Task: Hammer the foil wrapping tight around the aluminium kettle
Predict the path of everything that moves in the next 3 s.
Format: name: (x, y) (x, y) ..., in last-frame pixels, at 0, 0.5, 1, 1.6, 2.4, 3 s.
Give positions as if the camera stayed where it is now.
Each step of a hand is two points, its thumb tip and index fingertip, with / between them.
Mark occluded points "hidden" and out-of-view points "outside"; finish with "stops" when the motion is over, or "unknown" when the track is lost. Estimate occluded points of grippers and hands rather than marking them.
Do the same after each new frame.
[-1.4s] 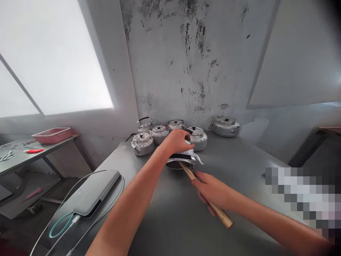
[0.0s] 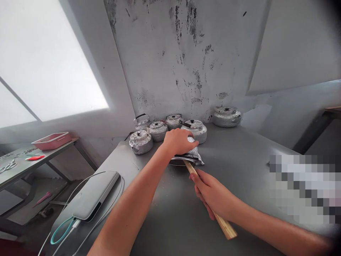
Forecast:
foil-wrapped aluminium kettle without lid: (184, 154) (185, 153) (185, 153) (179, 151) (165, 153) (160, 158)
wooden-handled hammer: (206, 195) (206, 195) (204, 196) (205, 191) (199, 187) (194, 183)
left hand: (198, 142)/(193, 138) (198, 142)/(193, 138) (198, 141)/(192, 137) (192, 136)/(187, 135) (173, 132)/(174, 133) (173, 140)/(167, 142)
right hand: (193, 173)/(196, 186) (194, 175)/(192, 186) (192, 174)/(190, 185) (194, 172)/(191, 182) (188, 178)/(194, 188) (189, 185)/(192, 189)

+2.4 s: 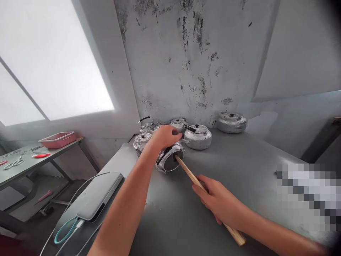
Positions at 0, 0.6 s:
foil-wrapped aluminium kettle without lid: (169, 156) (164, 162)
wooden-handled hammer: (204, 193) (198, 188)
left hand: (178, 136)/(178, 137) (178, 144)/(171, 146)

